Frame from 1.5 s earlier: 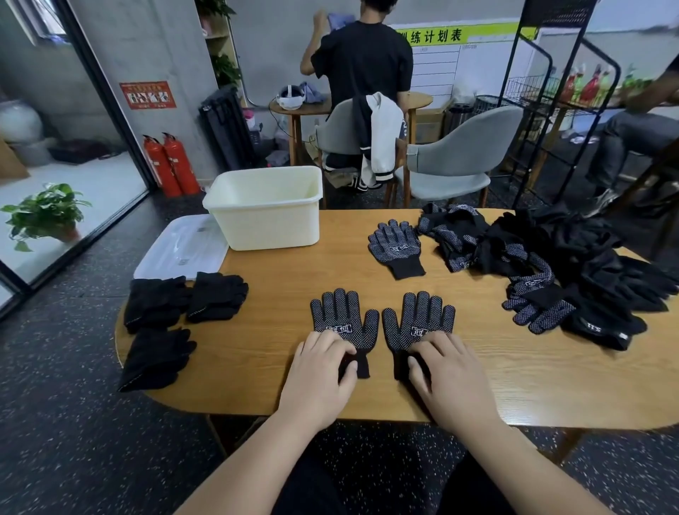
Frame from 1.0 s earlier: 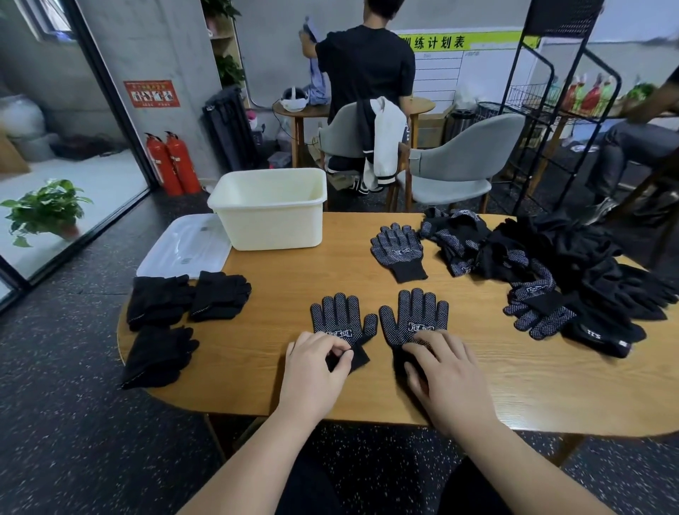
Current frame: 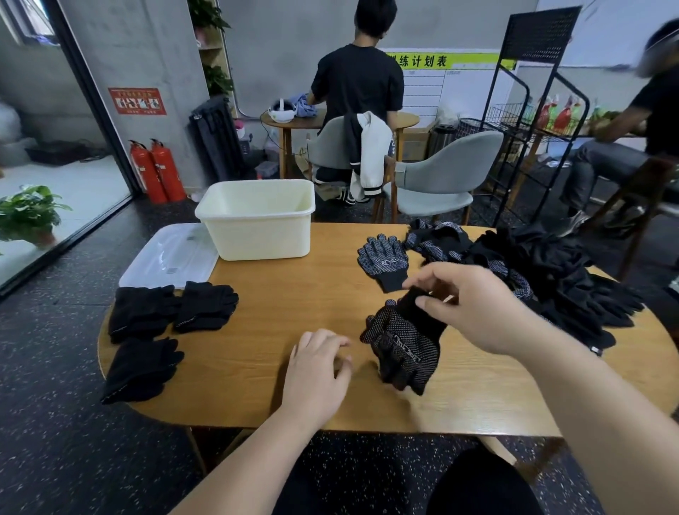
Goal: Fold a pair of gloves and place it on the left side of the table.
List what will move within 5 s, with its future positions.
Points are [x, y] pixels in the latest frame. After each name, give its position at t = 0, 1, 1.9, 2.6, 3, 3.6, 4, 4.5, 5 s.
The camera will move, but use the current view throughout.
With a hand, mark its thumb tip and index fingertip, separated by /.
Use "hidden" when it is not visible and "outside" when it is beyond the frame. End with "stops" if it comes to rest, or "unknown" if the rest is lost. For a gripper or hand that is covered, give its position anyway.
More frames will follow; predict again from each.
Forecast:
black dotted work glove: [407, 338] [402, 335] [400, 336] [393, 337] [394, 346] [396, 352] [396, 347] [392, 342] [400, 344]
black dotted work glove: [401, 361] [401, 361] [401, 361] [393, 326] [393, 331] [401, 345] [403, 338] [403, 335] [409, 335]
left hand: [349, 353]/[351, 340] [389, 369]/[379, 343] [391, 376]/[385, 348] [383, 367]/[378, 341] [373, 357]/[372, 341] [383, 364]/[371, 336] [387, 371]/[384, 343] [379, 371]/[382, 367] [384, 375]/[388, 362]
right hand: [418, 303]/[407, 290] [413, 348]/[410, 338] [404, 356]/[398, 344] [373, 319]/[386, 296] [366, 334]/[381, 304] [410, 365]/[413, 339] [407, 379]/[408, 365] [407, 385]/[405, 371] [411, 375]/[408, 365]

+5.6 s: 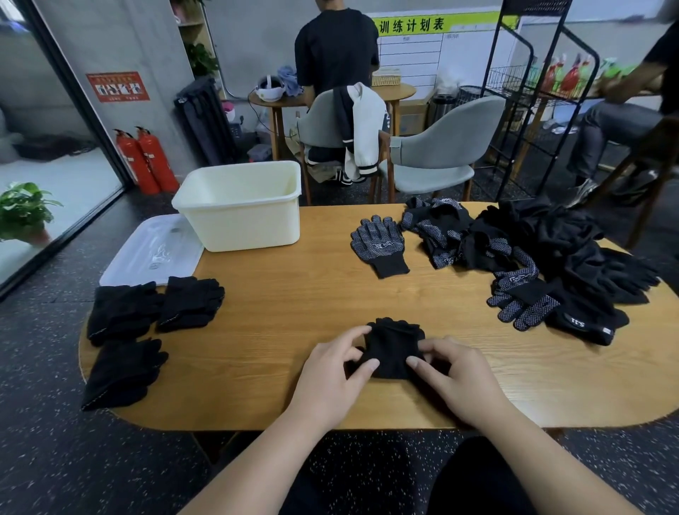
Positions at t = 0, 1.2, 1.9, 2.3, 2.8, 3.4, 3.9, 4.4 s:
black dotted work glove: [392, 348] [394, 338] [332, 355] [267, 364] [202, 361] [125, 372] [130, 365] [145, 360]
black dotted work glove: [392, 350] [394, 342] [331, 359] [266, 369] [200, 367] [123, 376] [129, 369] [145, 364]
left hand: [373, 357]/[368, 322] [395, 387]/[393, 347] [319, 352]/[321, 343] [242, 354]/[237, 344] [178, 345]/[172, 328] [86, 375]/[87, 362] [101, 366]/[97, 346] [99, 359]/[114, 331]
right hand: [410, 363]/[411, 357] [408, 349]/[401, 328] [350, 368]/[346, 357] [277, 381]/[274, 356] [205, 383]/[207, 348] [113, 409]/[123, 367] [119, 402]/[126, 357] [171, 358]/[174, 324]

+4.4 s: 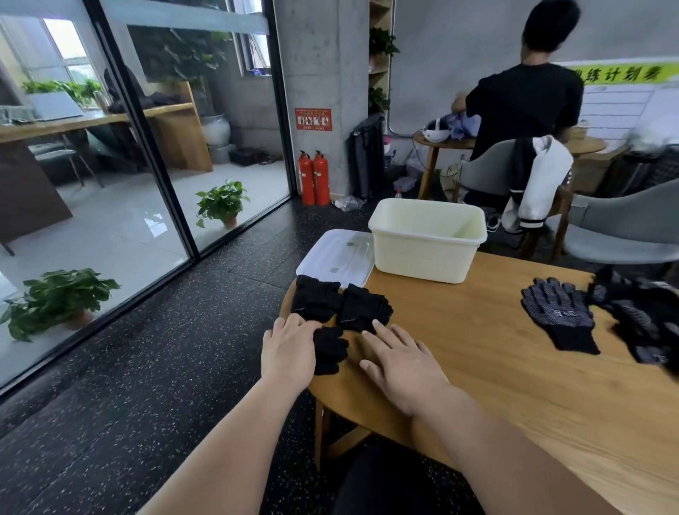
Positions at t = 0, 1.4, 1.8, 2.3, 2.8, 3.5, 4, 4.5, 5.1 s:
black dotted work glove: [326, 347] [311, 343] stops
black dotted work glove: [326, 350] [310, 346] stops
black dotted work glove: outside outside outside outside [667, 375] [587, 393] [542, 324] [518, 345] [501, 344]
left hand: [305, 335]/[316, 317] [543, 379]/[537, 350] [581, 403]/[571, 375] [595, 401]/[578, 373] [584, 397]/[577, 377] [562, 397]/[551, 400] [549, 278]/[563, 265] [525, 392]/[539, 384] [528, 390]/[519, 361]
right hand: [363, 356]/[364, 327] [564, 394]/[569, 367] [610, 411]/[606, 383] [643, 373]/outside [631, 406]/[633, 401] [628, 426]/[626, 403] [633, 424]/[636, 398] [626, 422]/[625, 405] [590, 394]/[588, 368]

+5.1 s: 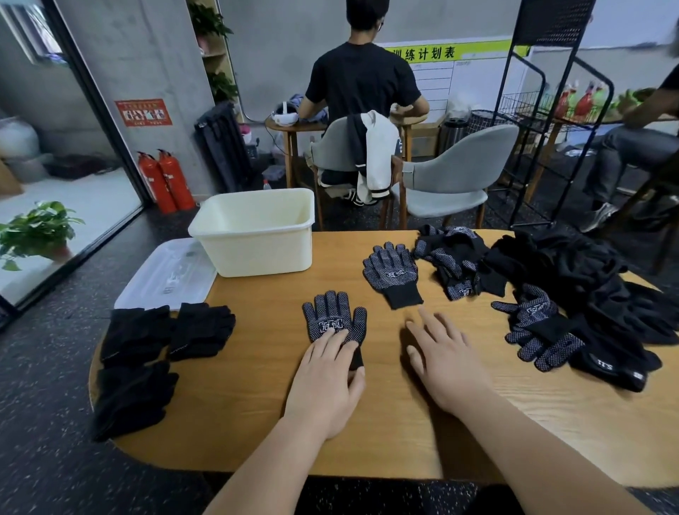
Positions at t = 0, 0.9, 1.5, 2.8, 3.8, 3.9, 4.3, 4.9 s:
black dotted work glove: [334, 324] [335, 331] [335, 331] [325, 356] [327, 358] [327, 358] [347, 359] [422, 331]
black dotted work glove: [393, 274] [400, 317] [411, 356] [417, 368] [403, 382] stops
left hand: [361, 362]/[355, 335] [359, 365]/[355, 348] [357, 375]/[359, 357] [354, 395]/[358, 389] [344, 381]/[346, 379] [344, 382]/[346, 378] [341, 378]/[344, 373] [381, 380]/[375, 356]
right hand: [411, 345]/[409, 321] [405, 358]/[407, 361] [411, 388]/[406, 378] [403, 397]/[402, 389] [368, 402]/[375, 388] [353, 403]/[361, 389] [380, 365]/[378, 356] [437, 285]/[429, 270]

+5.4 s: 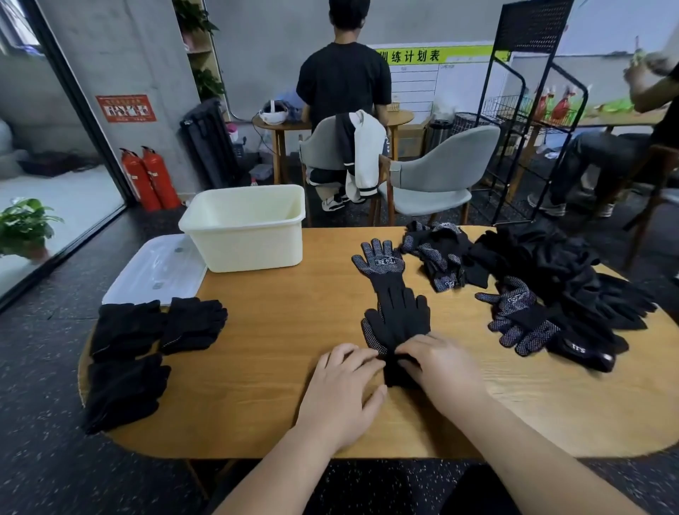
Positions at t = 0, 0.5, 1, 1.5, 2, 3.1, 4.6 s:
black dotted work glove: [398, 327] [398, 335] [398, 336] [393, 337] [390, 338] [389, 366] [381, 341]
black dotted work glove: [390, 342] [390, 342] [390, 342] [390, 342] [381, 327] [381, 369] [382, 349]
left hand: [384, 381]/[384, 358] [387, 387]/[389, 371] [386, 387]/[388, 370] [389, 388]/[391, 369] [384, 381]/[383, 361] [376, 371]/[367, 353] [367, 381]/[378, 355]
right hand: [403, 367]/[398, 356] [407, 377]/[401, 369] [408, 383]/[401, 371] [391, 340]/[389, 320] [375, 320]/[386, 296] [399, 367]/[398, 337] [407, 373]/[409, 368]

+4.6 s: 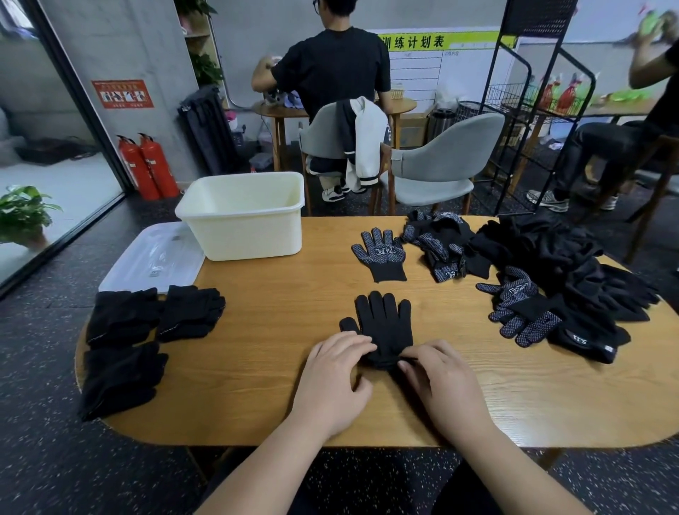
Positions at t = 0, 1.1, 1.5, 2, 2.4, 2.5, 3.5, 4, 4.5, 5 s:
black dotted work glove: [380, 330] [387, 350] [390, 346] [393, 338] [380, 359] [371, 364] [232, 386] [206, 377] [108, 358] [117, 374]
black dotted work glove: [380, 334] [387, 353] [390, 349] [393, 342] [380, 363] [371, 368] [228, 392] [202, 382] [101, 363] [111, 379]
left hand: [366, 370]/[377, 344] [369, 359]/[370, 328] [378, 368]/[382, 347] [403, 392]/[392, 342] [373, 381]/[369, 351] [361, 383]/[358, 351] [211, 368]/[201, 353] [190, 359]/[174, 340] [84, 343]/[69, 336] [91, 367]/[93, 355]
right hand: [405, 362]/[408, 357] [404, 356]/[411, 352] [416, 357]/[411, 333] [403, 349]/[405, 319] [400, 361]/[397, 349] [393, 366]/[390, 353] [242, 383]/[253, 384] [222, 379]/[228, 369] [131, 364]/[130, 340] [110, 409]/[117, 361]

